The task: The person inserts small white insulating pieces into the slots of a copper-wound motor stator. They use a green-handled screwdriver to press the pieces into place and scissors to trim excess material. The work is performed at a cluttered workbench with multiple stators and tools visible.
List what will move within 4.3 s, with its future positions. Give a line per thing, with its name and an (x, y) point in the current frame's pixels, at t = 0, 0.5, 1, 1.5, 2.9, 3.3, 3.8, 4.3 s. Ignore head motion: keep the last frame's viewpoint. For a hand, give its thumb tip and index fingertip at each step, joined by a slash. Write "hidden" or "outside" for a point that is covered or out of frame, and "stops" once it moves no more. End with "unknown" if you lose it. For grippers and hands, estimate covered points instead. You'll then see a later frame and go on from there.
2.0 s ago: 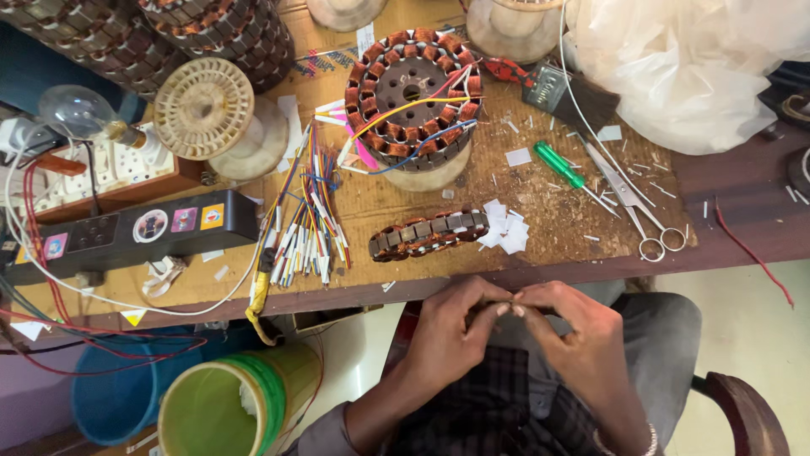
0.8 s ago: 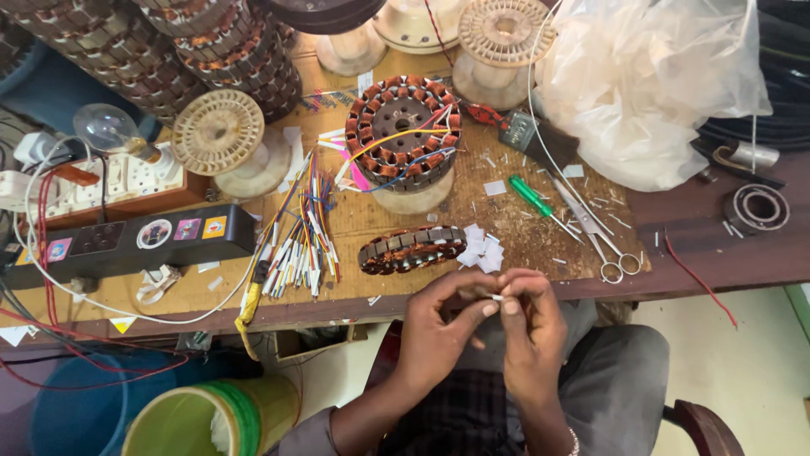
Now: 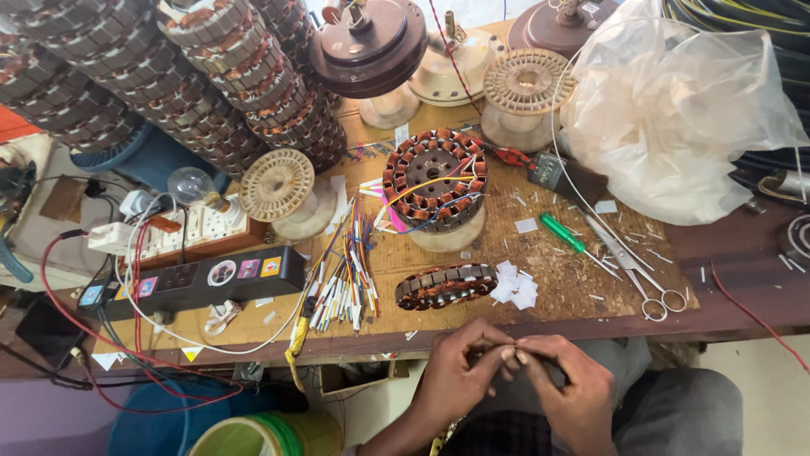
small white insulating piece: (515, 348) (502, 353) (501, 352) (495, 358) hidden (462, 273) (471, 277) (467, 279)
left hand: (508, 351)/(511, 347) (497, 355)/(499, 354) (489, 360)/(492, 350) (484, 361)/(484, 357) (451, 285)/(439, 242) (452, 290)/(448, 249) stops
right hand: (525, 357)/(529, 345) (506, 365)/(517, 348) (509, 357)/(512, 346) (499, 364)/(502, 352) (475, 272)/(459, 264) (477, 275)/(470, 263) (478, 271)/(483, 268) (479, 272)/(476, 267)

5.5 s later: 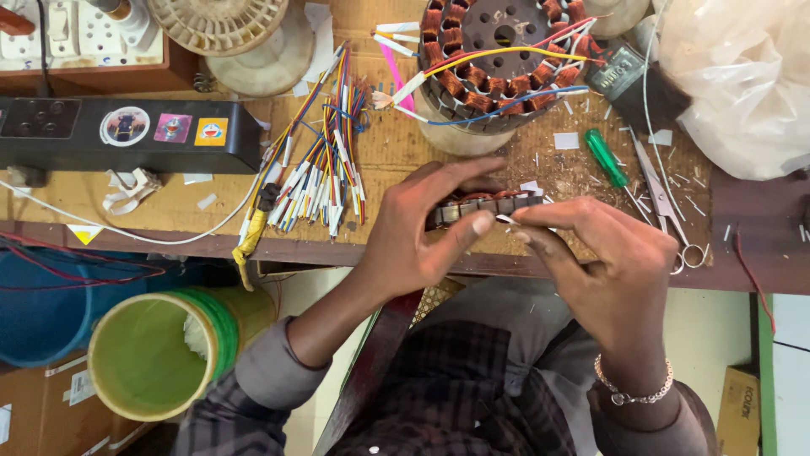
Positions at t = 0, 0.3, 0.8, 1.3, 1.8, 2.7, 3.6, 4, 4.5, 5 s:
small copper-wound stator: (482, 209) (481, 201) (483, 197) (484, 197) (502, 196) (504, 219) (482, 254) (480, 256) (474, 255) (479, 248)
small white insulating piece: (505, 219) (503, 210) (500, 209) (495, 208) (501, 209) (517, 240) (498, 283) (500, 285) (497, 286) (494, 267)
left hand: (493, 218)/(502, 156) (490, 219)/(496, 174) (486, 220)/(488, 178) (493, 222)/(489, 180) (486, 227)/(473, 197) (511, 258)/(490, 191) (507, 291)/(479, 249) (506, 299)/(481, 254) (500, 296)/(481, 252) (490, 282)/(467, 242)
right hand: (521, 226)/(530, 212) (525, 214)/(531, 201) (522, 224)/(513, 210) (524, 229)/(503, 211) (521, 216)/(506, 206) (524, 250)/(537, 198) (493, 286)/(509, 246) (495, 296)/(507, 253) (487, 290)/(504, 255) (490, 281)/(525, 213)

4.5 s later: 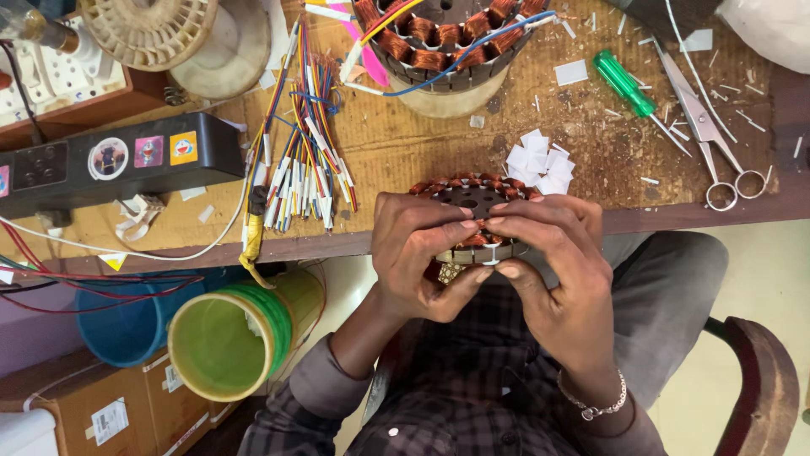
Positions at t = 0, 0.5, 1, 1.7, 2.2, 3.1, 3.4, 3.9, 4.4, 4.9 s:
small copper-wound stator: (473, 222) (474, 216) (469, 216) (477, 196) (474, 178) (461, 173) (483, 169) (492, 157) (472, 171) (477, 198)
green-handled screwdriver: (640, 101) (640, 101) (640, 101) (661, 95) outside (537, 194) (566, 223) (594, 235) (586, 211) (675, 219)
small white insulating piece: (492, 256) (486, 236) (476, 243) (470, 211) (461, 177) (468, 166) (474, 164) (483, 159) (472, 169) (477, 207)
left hand: (498, 265)/(469, 223) (487, 252)/(453, 214) (480, 260)/(453, 213) (486, 226)/(456, 184) (482, 197)/(450, 150) (496, 205)/(466, 131) (514, 191)/(503, 137) (499, 180)/(492, 127) (498, 190)/(484, 139) (516, 221)/(484, 177)
right hand: (483, 261)/(497, 221) (482, 252)/(514, 173) (504, 247)/(507, 200) (665, 109)/(688, 58) outside/(808, 105) (531, 187)/(546, 146) (554, 198)/(566, 175) (559, 196)/(570, 164) (574, 194)/(579, 161) (655, 207)/(645, 166)

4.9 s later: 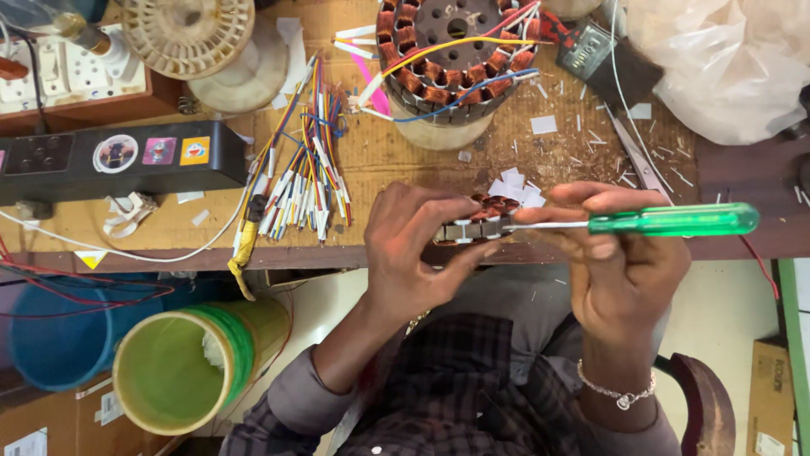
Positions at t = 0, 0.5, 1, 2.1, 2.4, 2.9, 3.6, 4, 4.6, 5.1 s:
small copper-wound stator: (463, 223) (469, 233) (468, 233) (478, 235) (470, 217) (468, 209) (474, 197) (465, 200) (463, 203) (459, 197)
green-handled screwdriver: (614, 223) (575, 261) (550, 233) (641, 225) (611, 235) (572, 231) (565, 232) (590, 211) (544, 206) (541, 205)
small white insulating piece: (463, 231) (471, 251) (470, 250) (490, 250) hidden hidden hidden hidden hidden hidden
left hand: (494, 244)/(470, 204) (502, 259)/(478, 225) (499, 263)/(477, 228) (469, 262)/(472, 220) (473, 244)/(464, 198) (472, 229)/(486, 170) (477, 219)/(485, 163) (477, 220)/(483, 175) (479, 222)/(482, 177) (471, 214)/(474, 167)
right hand: (603, 231)/(595, 202) (549, 259)/(559, 231) (529, 240)/(540, 204) (592, 228)/(624, 205) (559, 227)/(596, 219) (532, 218)/(561, 205) (523, 214)/(548, 206) (536, 203)/(556, 191) (506, 208)/(516, 189) (498, 202)/(510, 184)

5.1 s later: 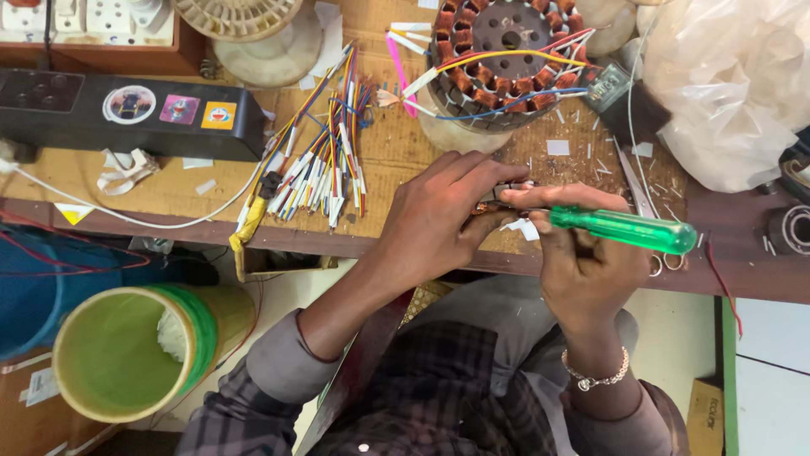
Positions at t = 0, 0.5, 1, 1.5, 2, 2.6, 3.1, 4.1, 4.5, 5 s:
small copper-wound stator: (491, 200) (492, 190) (500, 196) (503, 176) (493, 173) stops
green-handled screwdriver: (570, 218) (567, 221) (573, 248) (615, 202) (606, 199) stops
steel scissors: (643, 206) (643, 206) (643, 206) (643, 206) (643, 206) (643, 206) (680, 239) (550, 330) (547, 315) (545, 308)
small white insulating piece: hidden hidden hidden hidden hidden (561, 237) (588, 280) (565, 273) (559, 267) (557, 260)
left hand: (506, 216)/(522, 170) (507, 209)/(517, 161) (508, 217)/(526, 173) (515, 198)/(498, 97) (502, 185)/(443, 76) (560, 289)/(566, 232) (563, 300)/(592, 283) (562, 266)/(563, 261) (553, 261)/(555, 256) (551, 254)/(554, 251)
right hand: (538, 207)/(555, 191) (532, 202)/(547, 190) (534, 217)/(541, 205) (624, 221)/(638, 193) (688, 266)/(691, 262) (691, 294)/(715, 286) (670, 297)/(709, 284) (530, 408)/(508, 356) (524, 395)/(508, 348) (521, 393)/(506, 340)

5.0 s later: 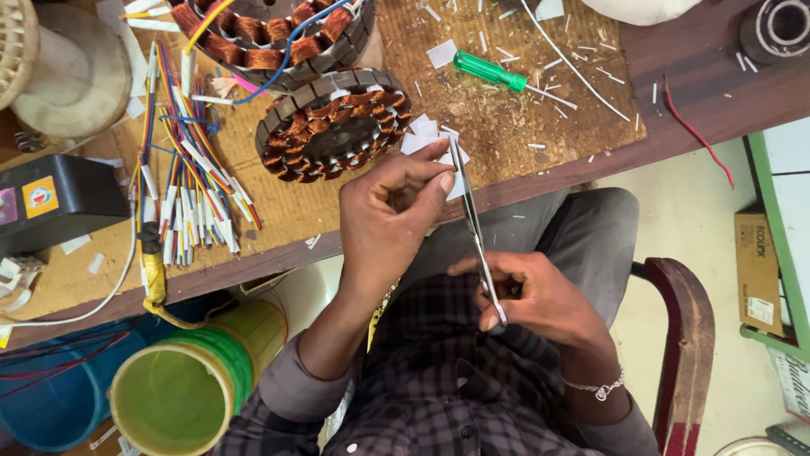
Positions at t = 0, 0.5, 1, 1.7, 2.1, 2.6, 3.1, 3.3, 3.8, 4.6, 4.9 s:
steel scissors: (476, 233) (468, 227) (629, 188) (481, 256) (479, 256) (570, 214) (609, 95) (616, 88) stops
small white insulating piece: (454, 184) (442, 184) (473, 202) (471, 201) (468, 202) (449, 191) (450, 234) (435, 211) hidden hidden hidden
left hand: (445, 180)/(448, 176) (436, 176)/(437, 176) (459, 201)/(457, 192) (461, 198)/(467, 186) (458, 199)/(462, 194) (433, 197)/(446, 174) (436, 234)/(449, 226) (426, 211)/(430, 201) (439, 167)/(435, 160) (480, 200)/(481, 194) (472, 217)/(474, 209)
right hand: (478, 328)/(459, 276) (476, 319)/(464, 282) (511, 236)/(530, 185) (472, 345)/(455, 290) (470, 342)/(461, 296) (540, 278)/(537, 251) (634, 143)/(642, 108) (564, 127)/(550, 89) (472, 179)/(477, 154) (497, 210)/(508, 190) (488, 220)/(498, 202)

